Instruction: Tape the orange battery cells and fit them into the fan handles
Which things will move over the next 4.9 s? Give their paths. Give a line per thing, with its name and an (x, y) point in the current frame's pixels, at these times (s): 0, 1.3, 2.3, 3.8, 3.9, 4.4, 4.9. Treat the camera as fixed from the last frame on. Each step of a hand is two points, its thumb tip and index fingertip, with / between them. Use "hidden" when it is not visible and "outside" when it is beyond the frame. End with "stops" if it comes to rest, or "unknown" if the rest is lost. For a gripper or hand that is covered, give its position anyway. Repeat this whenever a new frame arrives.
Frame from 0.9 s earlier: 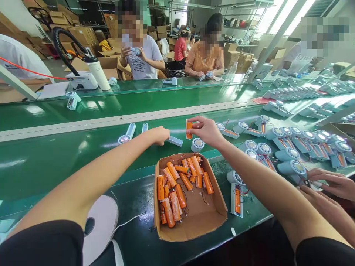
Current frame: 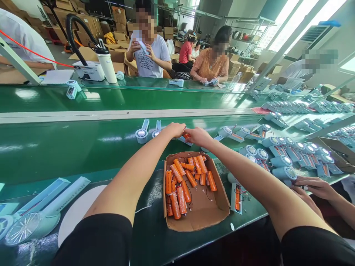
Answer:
white foam tape roll: (83, 218) (83, 218) (83, 218) outside outside (109, 242) (125, 251)
orange battery cell: (187, 136) hidden hidden (226, 141) stops
orange battery cell: hidden hidden hidden hidden hidden (206, 190) (196, 236)
light blue handheld fan housing: (182, 138) (191, 134) (220, 147) (218, 136) stops
light blue handheld fan housing: (143, 133) (143, 133) (143, 144) (122, 171) stops
light blue handheld fan housing: (157, 131) (157, 131) (152, 149) (141, 175) stops
left hand: (183, 134)/(183, 131) (190, 132)/(190, 129) (156, 164)/(148, 160) outside outside (124, 264)/(112, 232) outside/(130, 245)
right hand: (186, 141)/(183, 135) (190, 142)/(188, 138) (213, 148)/(205, 131) unknown

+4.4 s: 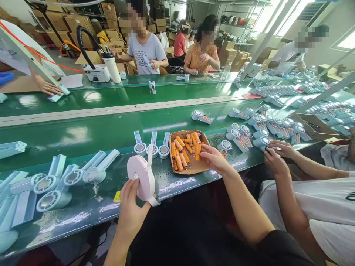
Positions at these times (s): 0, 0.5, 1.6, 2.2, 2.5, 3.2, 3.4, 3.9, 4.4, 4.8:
white foam tape roll: (141, 177) (150, 178) (146, 192) stops
orange battery cell: (198, 151) (190, 166) (218, 142) (215, 132) (171, 118) (159, 125) (159, 127) (162, 127) (163, 124) (166, 125)
light blue handheld fan housing: (139, 145) (139, 145) (139, 145) (146, 128) (149, 129) (154, 128) (155, 129) (158, 130) (161, 128) (163, 127)
left hand: (150, 193)/(140, 179) (155, 195)/(152, 180) (147, 186)/(144, 172) (136, 136)/(145, 132) (145, 134)/(149, 133) (152, 125)/(153, 127) (153, 125)/(154, 126) (160, 123)/(157, 124) (162, 123)/(159, 123) (164, 123)/(162, 122)
right hand: (192, 153)/(189, 148) (187, 173)/(184, 158) (218, 141)/(220, 134) (213, 135)/(220, 124) (169, 120)/(169, 112) (160, 127)/(156, 124) (161, 129)/(157, 128) (163, 129)/(161, 127) (163, 125)/(159, 122) (162, 124)/(164, 125)

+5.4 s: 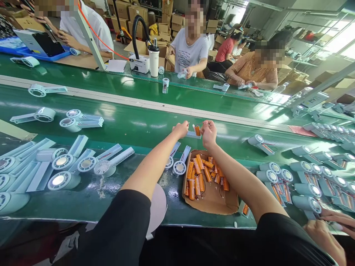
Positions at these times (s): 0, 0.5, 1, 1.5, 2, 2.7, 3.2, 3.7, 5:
orange battery cell: (197, 131) (222, 116) hidden hidden hidden hidden hidden (349, 168) (215, 132)
light blue handheld fan housing: (189, 134) (193, 137) (214, 168) (214, 168) (214, 168) (214, 168) (214, 168) (226, 140) (206, 137)
left hand: (190, 131)/(187, 128) (199, 132)/(197, 129) (206, 165)/(196, 151) (194, 186)/(192, 168) (176, 242)/(194, 188) (188, 196)/(186, 174) (195, 197)/(185, 161) (216, 140)/(215, 135) (207, 131)/(205, 132)
right hand: (204, 117)/(204, 125) (233, 94)/(228, 105) (215, 154)/(206, 153) (214, 178)/(202, 170) (215, 186)/(203, 175) (204, 202)/(195, 194) (196, 205)/(195, 174) (240, 154)/(240, 135) (208, 141)/(206, 135)

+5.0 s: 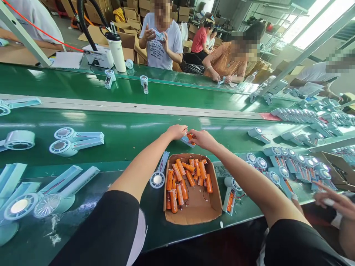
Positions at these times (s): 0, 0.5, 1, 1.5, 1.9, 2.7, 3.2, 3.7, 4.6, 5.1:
white foam tape roll: (140, 233) (140, 233) (140, 233) (140, 233) (120, 238) (124, 216) (142, 220) (143, 225) (116, 218) (127, 221)
orange battery cell: (190, 137) (190, 141) (194, 140) (233, 147) stops
orange battery cell: hidden hidden hidden hidden hidden hidden (191, 235) (183, 239) (204, 232) (211, 225)
light blue handheld fan housing: (185, 139) (187, 141) (202, 142) (228, 145) stops
light blue handheld fan housing: (142, 194) (142, 194) (142, 194) (142, 194) (142, 194) (142, 194) (142, 194) (142, 194) (142, 194) (146, 176)
right hand: (189, 142)/(186, 135) (188, 144)/(186, 140) (193, 141)/(191, 138) (200, 139)/(204, 143) (185, 232)/(183, 225) (183, 197)/(183, 180) (180, 241)/(180, 196) (173, 243)/(173, 201) (210, 217)/(204, 193) (202, 210)/(197, 196)

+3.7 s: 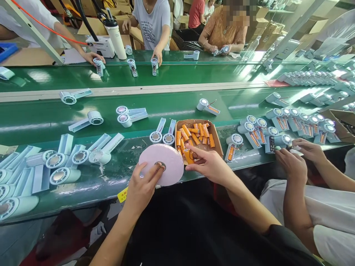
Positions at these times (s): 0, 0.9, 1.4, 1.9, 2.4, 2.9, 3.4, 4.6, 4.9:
white foam tape roll: (161, 165) (141, 168) (149, 166) (149, 166) (149, 166) (149, 166) (149, 166) (143, 156) (152, 158)
orange battery cell: (189, 157) (203, 145) (206, 138) (204, 99) (193, 102) (193, 106) (195, 107) (205, 112) (205, 112)
light blue handheld fan housing: (158, 133) (158, 133) (158, 131) (182, 107) (186, 108) (187, 108) (190, 104) (198, 108) (198, 108)
left hand: (151, 175)/(163, 167) (139, 185)/(144, 167) (159, 144)/(159, 133) (177, 116)/(180, 115) (184, 108)/(183, 110) (188, 108)/(186, 109) (190, 106)/(191, 103) (148, 174)/(141, 159) (155, 176)/(151, 162)
right hand: (183, 169)/(181, 147) (207, 144)/(204, 137) (201, 140)/(198, 138) (199, 103)/(200, 98) (189, 110)/(187, 106) (191, 111)/(190, 108) (193, 115)/(191, 110) (177, 158)/(176, 158) (197, 131)/(194, 132)

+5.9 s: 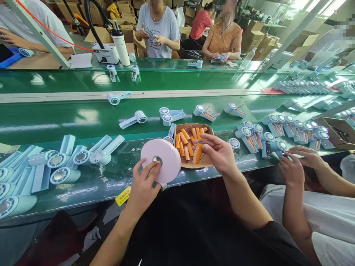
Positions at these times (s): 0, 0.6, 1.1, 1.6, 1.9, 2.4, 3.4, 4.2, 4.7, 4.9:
white foam tape roll: (160, 160) (161, 161) (160, 158) (137, 160) (144, 164) (144, 164) (144, 164) (142, 155) (151, 157) (152, 158)
orange battery cell: (197, 153) (188, 164) (193, 151) (242, 130) (228, 139) (202, 103) (195, 108) (201, 112) stops
light blue handheld fan housing: (169, 112) (169, 112) (169, 112) (169, 112) (187, 105) (186, 106) (191, 100) (195, 108) stops
left hand: (153, 178)/(162, 163) (152, 176)/(165, 164) (174, 174)/(164, 161) (144, 162)/(139, 151) (178, 115)/(178, 115) (184, 113)/(182, 112) (188, 108)/(188, 102) (140, 177)/(141, 160) (149, 177)/(150, 161) (149, 178)/(152, 163)
right hand: (199, 146)/(195, 137) (184, 157)/(182, 153) (188, 156)/(200, 147) (238, 130)/(248, 124) (225, 145)/(231, 137) (201, 104)/(201, 100) (194, 105)/(194, 105) (157, 199)/(160, 201) (182, 142)/(173, 136) (185, 146)/(182, 143)

